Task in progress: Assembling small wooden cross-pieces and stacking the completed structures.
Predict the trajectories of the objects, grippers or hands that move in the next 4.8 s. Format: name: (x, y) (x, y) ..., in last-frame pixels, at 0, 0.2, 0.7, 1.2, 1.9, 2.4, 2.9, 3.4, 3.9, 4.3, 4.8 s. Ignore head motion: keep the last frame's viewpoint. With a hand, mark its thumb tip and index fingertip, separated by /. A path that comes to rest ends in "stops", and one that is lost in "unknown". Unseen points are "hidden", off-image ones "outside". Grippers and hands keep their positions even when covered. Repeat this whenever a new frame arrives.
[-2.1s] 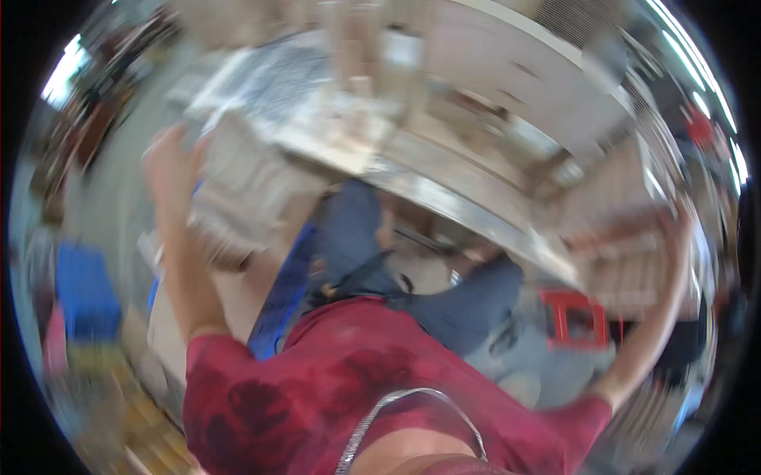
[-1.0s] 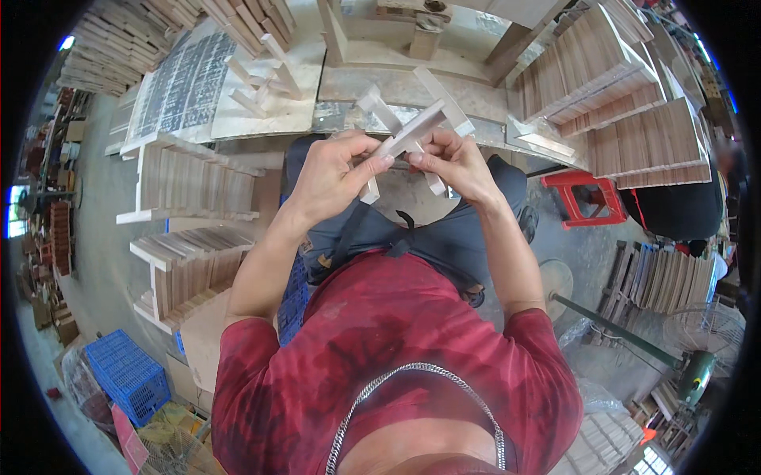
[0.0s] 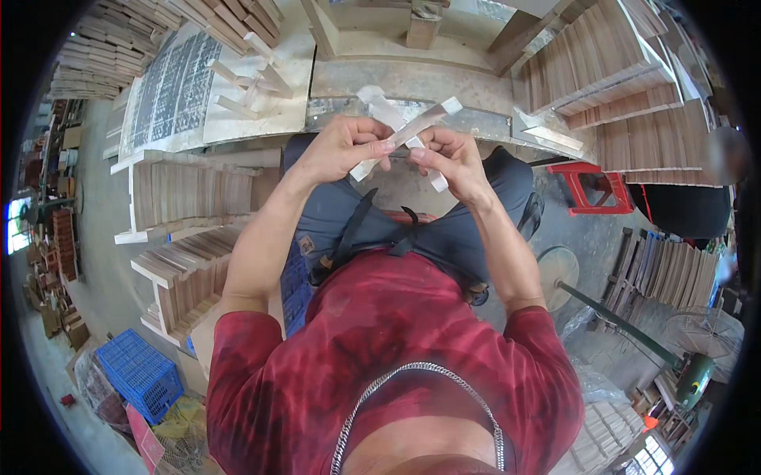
H-shaped wooden piece: (407, 134) (413, 134) (397, 111) (405, 113) (380, 105) (267, 93) (250, 71) hidden hidden hidden hidden
H-shaped wooden piece: (403, 133) (404, 132) (389, 115) (391, 116) (376, 111) (272, 76) (255, 59) hidden hidden hidden hidden
H-shaped wooden piece: hidden hidden hidden hidden hidden hidden hidden hidden (672, 65) (653, 64) (633, 86)
left hand: (392, 145)/(391, 148) (399, 150)/(402, 131) (392, 132)/(393, 122) (398, 133)/(404, 127) (378, 124)/(375, 112) (238, 128)/(232, 108) (254, 124)/(225, 112) (262, 100)/(248, 101) (222, 159)/(214, 152) (133, 201)/(116, 206) (129, 217)/(124, 226)
right hand: (412, 153)/(408, 146) (420, 139)/(415, 146) (438, 121)/(439, 111) (422, 147)/(408, 124) (477, 123)/(474, 131) (294, 46)/(298, 43) (282, 43)/(288, 38) (287, 95)/(296, 68) (582, 92)/(581, 75) (666, 86)/(665, 67) (624, 127)/(636, 113)

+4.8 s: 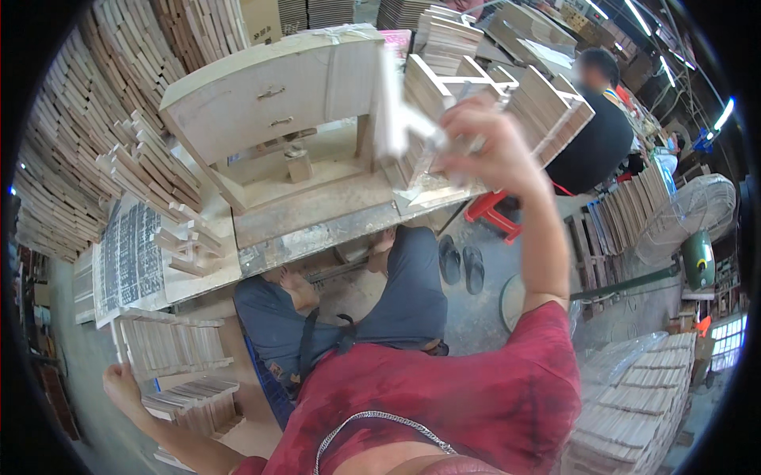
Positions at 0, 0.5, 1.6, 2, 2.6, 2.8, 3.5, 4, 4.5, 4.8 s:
H-shaped wooden piece: (119, 344) (288, 281) (305, 261) (313, 260) (299, 267) (282, 268) (163, 237) (185, 242) hidden hidden
H-shaped wooden piece: (422, 126) (296, 255) (299, 260) (293, 264) (288, 270) (262, 276) (153, 235) (181, 237) hidden hidden
left hand: (123, 366)/(120, 374) (273, 319)/(268, 306) (301, 276)/(306, 274) (307, 278)/(300, 265) (295, 283)/(295, 269) (275, 289)/(270, 273) (191, 266)/(166, 269) (203, 268)/(181, 263) (207, 264)/(188, 264) (202, 270)/(179, 265)
right hand: (448, 156)/(450, 138) (322, 277)/(320, 266) (321, 278)/(323, 272) (313, 272)/(316, 269) (302, 264)/(311, 274) (292, 280)/(288, 261) (168, 210)/(164, 202) (190, 217)/(191, 214) (196, 215)/(207, 215) (238, 237)/(238, 223)

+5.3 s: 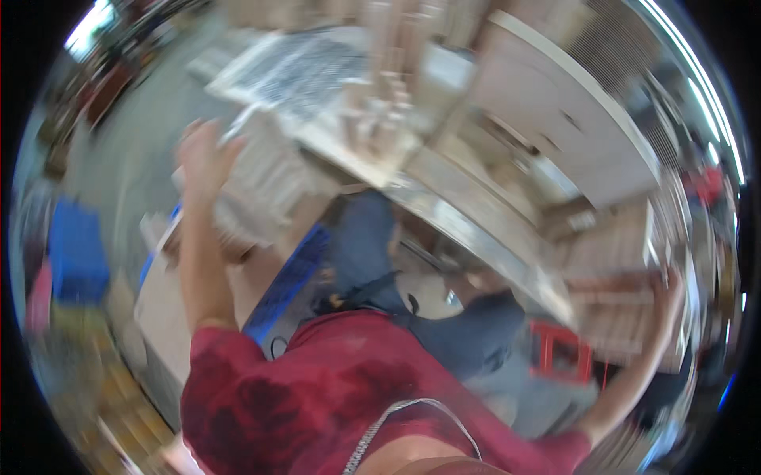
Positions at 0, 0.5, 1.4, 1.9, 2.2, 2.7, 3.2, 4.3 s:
H-shaped wooden piece: (232, 133) (199, 107) (461, 254) (441, 240) (441, 243) (433, 254) (453, 241) (377, 88)
H-shaped wooden piece: (661, 264) (640, 297) (470, 249) (462, 243) (460, 244) (452, 256) (458, 241) (375, 76)
left hand: (240, 141)/(218, 129) (203, 124)/(196, 128) (452, 256)/(451, 254) (442, 246)/(437, 244) (447, 252)/(452, 242) (441, 261)/(444, 255) (445, 243)/(447, 239) (364, 138)/(340, 118)
right hand: (656, 277)/(664, 267) (621, 303)/(630, 288) (458, 274)/(461, 267) (451, 266)/(456, 254) (455, 257)/(450, 262) (448, 256)/(441, 277) (469, 258)/(465, 253) (404, 82)/(403, 72)

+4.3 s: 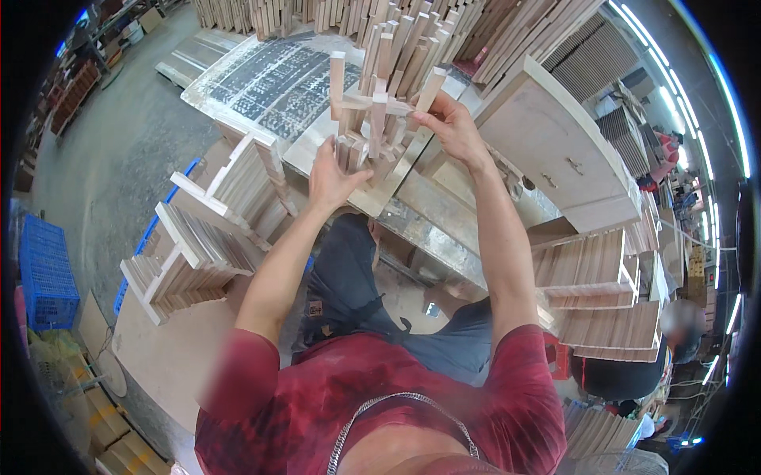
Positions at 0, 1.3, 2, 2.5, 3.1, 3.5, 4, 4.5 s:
H-shaped wooden piece: hidden (219, 161) (219, 158) (212, 161) (445, 278) (450, 273) (439, 261) (446, 270)
H-shaped wooden piece: hidden (637, 286) (628, 278) (522, 299) (486, 285) (462, 275) (456, 266) (459, 274)
left hand: (364, 167)/(337, 144) (345, 174)/(323, 148) (223, 179)/(205, 162) (210, 179)/(200, 174) (428, 298)/(426, 288) (440, 284)/(435, 282) (433, 269)/(423, 276) (446, 277)/(444, 267)
right hand: (414, 114)/(412, 101) (474, 275)/(480, 253) (627, 292)/(632, 281) (509, 318)/(518, 305) (445, 287)/(445, 280) (451, 294)/(449, 289) (444, 284)/(442, 283) (450, 284)/(447, 285)

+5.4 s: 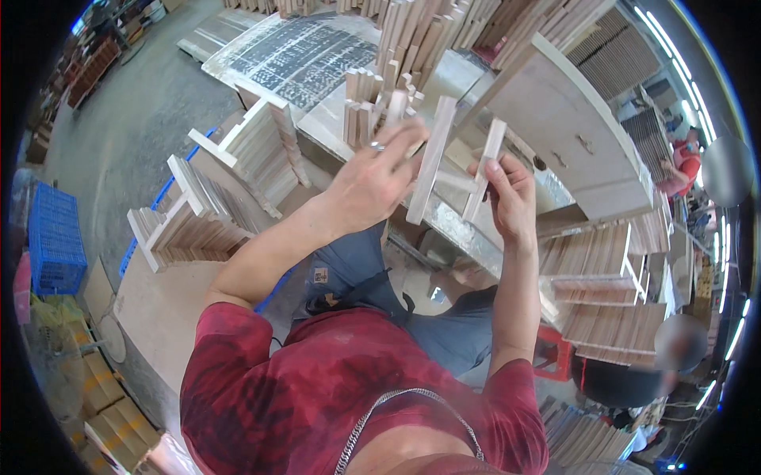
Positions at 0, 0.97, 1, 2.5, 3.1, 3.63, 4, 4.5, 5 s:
H-shaped wooden piece: (430, 163) (393, 82) (393, 83) hidden hidden hidden hidden hidden hidden
H-shaped wooden piece: (452, 180) (399, 80) (400, 80) hidden hidden hidden hidden hidden hidden
small stack of assembled wooden crosses: (380, 109) (380, 109) (380, 109) (382, 112) (354, 25) outside outside outside outside
left hand: (407, 182)/(424, 162) (376, 143)/(345, 107) (374, 143)/(346, 109) (368, 145)/(349, 113) (330, 84)/(307, 51) outside outside outside outside
right hand: (491, 161)/(477, 156) (437, 69)/(431, 61) (435, 72)/(430, 64) (419, 123)/(435, 111) (415, 94)/(440, 86) (419, 43)/(458, 33) (422, 47)/(455, 34) stops

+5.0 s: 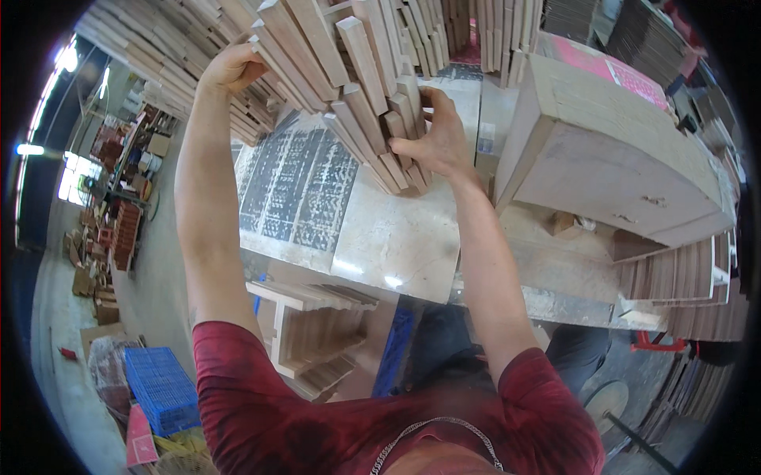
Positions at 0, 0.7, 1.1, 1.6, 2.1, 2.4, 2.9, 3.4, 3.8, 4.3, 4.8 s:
small stack of assembled wooden crosses: (327, 47) (322, 46) (325, 48) (329, 50) (334, 52) (353, 39) (359, 43) (335, 40) stops
right hand: (396, 140)/(421, 93) (395, 142)/(423, 93) (388, 145)/(417, 96) (383, 149)/(411, 99) (391, 143)/(417, 92) (396, 139)/(419, 94) (398, 140)/(422, 93) (393, 91)/(441, 45) (347, 63)/(410, 17) (398, 286)/(414, 243) (722, 274)/(731, 251)

